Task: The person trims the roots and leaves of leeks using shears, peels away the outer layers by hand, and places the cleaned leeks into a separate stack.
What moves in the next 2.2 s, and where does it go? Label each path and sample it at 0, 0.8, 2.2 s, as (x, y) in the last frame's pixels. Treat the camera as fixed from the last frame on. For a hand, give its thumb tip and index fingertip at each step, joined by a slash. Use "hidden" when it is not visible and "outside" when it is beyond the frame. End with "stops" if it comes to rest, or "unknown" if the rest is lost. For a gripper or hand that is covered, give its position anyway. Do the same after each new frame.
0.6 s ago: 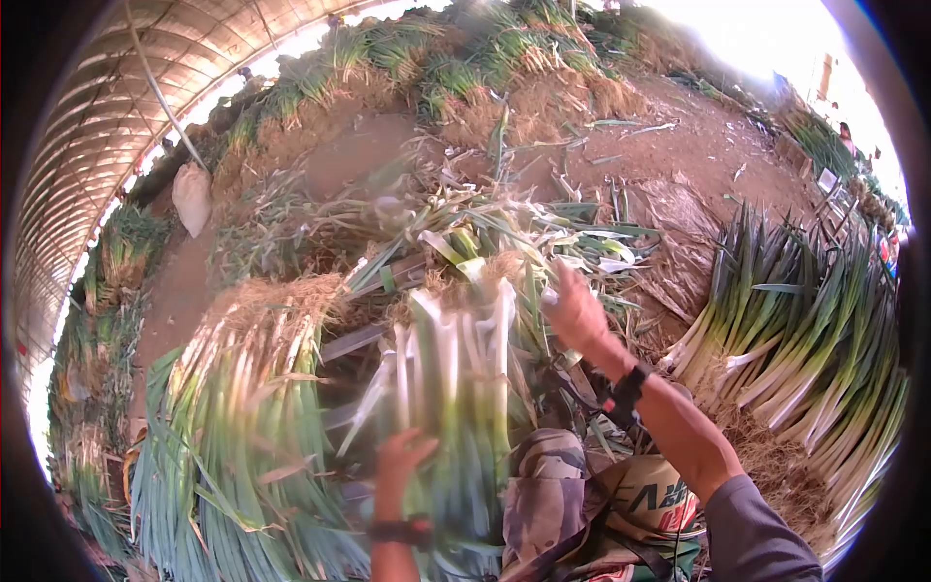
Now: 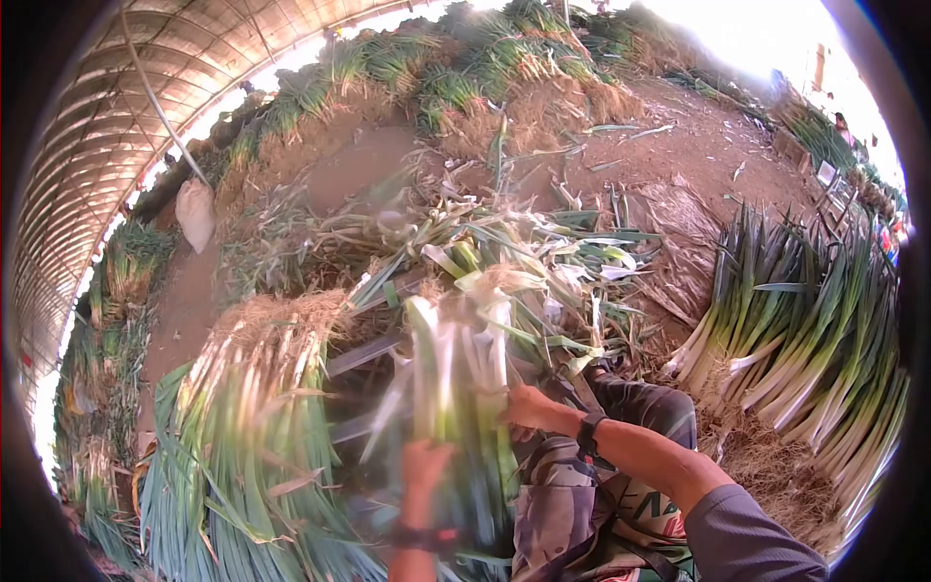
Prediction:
left hand: (454, 444)/(443, 455) (443, 433)/(432, 430) (458, 433)/(436, 435)
right hand: (497, 419)/(489, 411) (493, 394)/(497, 388) (573, 238)/(569, 243)

